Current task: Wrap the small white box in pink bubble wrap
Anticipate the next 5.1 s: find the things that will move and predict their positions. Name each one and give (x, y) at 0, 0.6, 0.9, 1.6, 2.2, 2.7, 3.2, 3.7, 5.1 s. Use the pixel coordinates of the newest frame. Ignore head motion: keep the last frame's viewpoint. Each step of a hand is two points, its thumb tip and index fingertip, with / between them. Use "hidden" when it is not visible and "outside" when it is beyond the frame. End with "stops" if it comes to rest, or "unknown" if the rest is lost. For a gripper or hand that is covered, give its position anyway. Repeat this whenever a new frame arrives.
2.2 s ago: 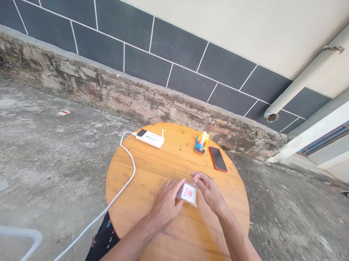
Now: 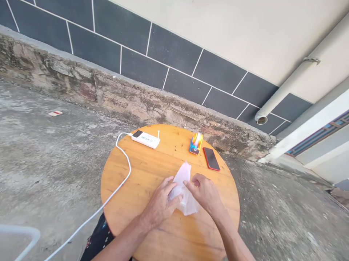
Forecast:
small white box with red logo: (178, 194) (180, 195) (181, 195) (183, 188) stops
pink bubble wrap sheet: (183, 191) (185, 191) (187, 191) (182, 179) (185, 193) (179, 196) stops
left hand: (180, 196)/(181, 187) (164, 182)/(168, 179) (175, 182)/(173, 182) (170, 172)/(170, 177) (167, 172)/(167, 178) (164, 174)/(166, 171) (166, 167)/(168, 168) (166, 168)/(165, 168) (166, 178)/(168, 176)
right hand: (190, 181)/(196, 186) (204, 186)/(205, 196) (204, 187)/(205, 197) (194, 179)/(191, 177) (190, 243)/(190, 249) (186, 224)/(180, 224) (193, 163)/(193, 167) (204, 169)/(201, 175) (197, 177)/(195, 176)

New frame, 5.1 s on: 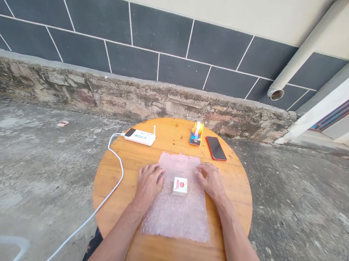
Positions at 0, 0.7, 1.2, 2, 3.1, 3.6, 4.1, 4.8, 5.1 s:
small white box with red logo: (180, 186) (182, 182) (184, 186) (183, 187) (217, 176) (222, 181) stops
left hand: (162, 176)/(165, 173) (162, 175)/(165, 172) (162, 176)/(165, 172) (162, 176)/(165, 173) (161, 176)/(165, 173) (166, 177)/(165, 173) (164, 178)/(165, 172) (164, 177)/(166, 171) (176, 181)/(182, 176)
right hand: (197, 172)/(196, 170) (187, 187)/(185, 171) (190, 176)/(188, 180) (189, 185)/(186, 175) (221, 179)/(219, 169) (184, 195)/(178, 180) (188, 200)/(183, 186) (199, 198)/(190, 188) (183, 177)/(179, 168)

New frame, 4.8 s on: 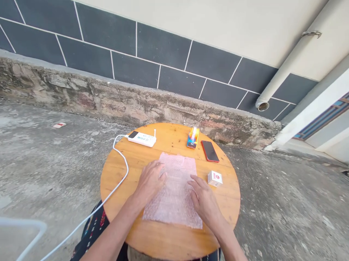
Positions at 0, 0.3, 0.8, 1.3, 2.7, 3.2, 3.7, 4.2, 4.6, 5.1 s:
small white box with red logo: (215, 178) (215, 178) (215, 178) (215, 178) (215, 178) (215, 178) (215, 178) (214, 180) (212, 181) (181, 181)
left hand: (165, 173)/(167, 168) (175, 178)/(180, 174) (167, 173)/(170, 169) (164, 171)/(167, 165) (164, 195)/(169, 185) stops
right hand: (195, 191)/(187, 183) (181, 174)/(178, 167) (190, 172)/(188, 167) (189, 173)/(188, 167) (190, 174)/(188, 167) (179, 195)/(172, 182) (215, 220)/(210, 212) (215, 185)/(220, 173) (212, 186)/(215, 177) (185, 189)/(185, 175)

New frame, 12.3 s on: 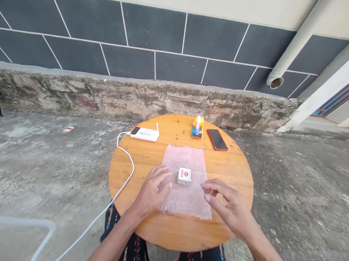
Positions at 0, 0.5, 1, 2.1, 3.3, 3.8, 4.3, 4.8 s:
pink bubble wrap sheet: (185, 180) (183, 179) (183, 178) (183, 167) (185, 176) (185, 176) (185, 173) (184, 168)
left hand: (168, 183)/(174, 174) (179, 182)/(185, 165) (179, 183)/(185, 169) (175, 179)/(180, 174) (169, 188)/(174, 190) (171, 187)/(174, 188) (172, 185)/(174, 187) (175, 182)/(175, 180)
right hand: (209, 196)/(202, 188) (196, 210)/(191, 206) (195, 207)/(188, 209) (194, 173)/(192, 177) (193, 177)/(185, 165) (192, 179)/(184, 167) (191, 181)/(188, 166) (199, 187)/(198, 186)

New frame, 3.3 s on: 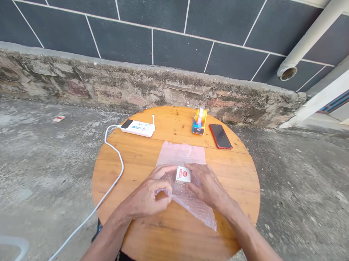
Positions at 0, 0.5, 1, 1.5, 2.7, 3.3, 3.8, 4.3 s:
small white box with red logo: (183, 175) (183, 176) (182, 178) (183, 179) (184, 187) (183, 190) (184, 191) (181, 190)
pink bubble wrap sheet: (183, 179) (183, 179) (183, 176) (182, 170) (184, 174) (182, 177) (182, 176) (177, 176)
left hand: (164, 196)/(169, 199) (165, 195)/(169, 198) (167, 193)/(170, 197) (170, 189)/(172, 186) (176, 183)/(175, 186) (174, 188)/(171, 193) (174, 190)/(174, 192) (161, 192)/(155, 204)
right hand: (192, 182)/(184, 167) (191, 184)/(183, 170) (190, 188)/(187, 169) (200, 196)/(199, 194) (204, 186)/(203, 191) (210, 185)/(213, 193) (203, 209)/(194, 203) (185, 199)/(180, 194)

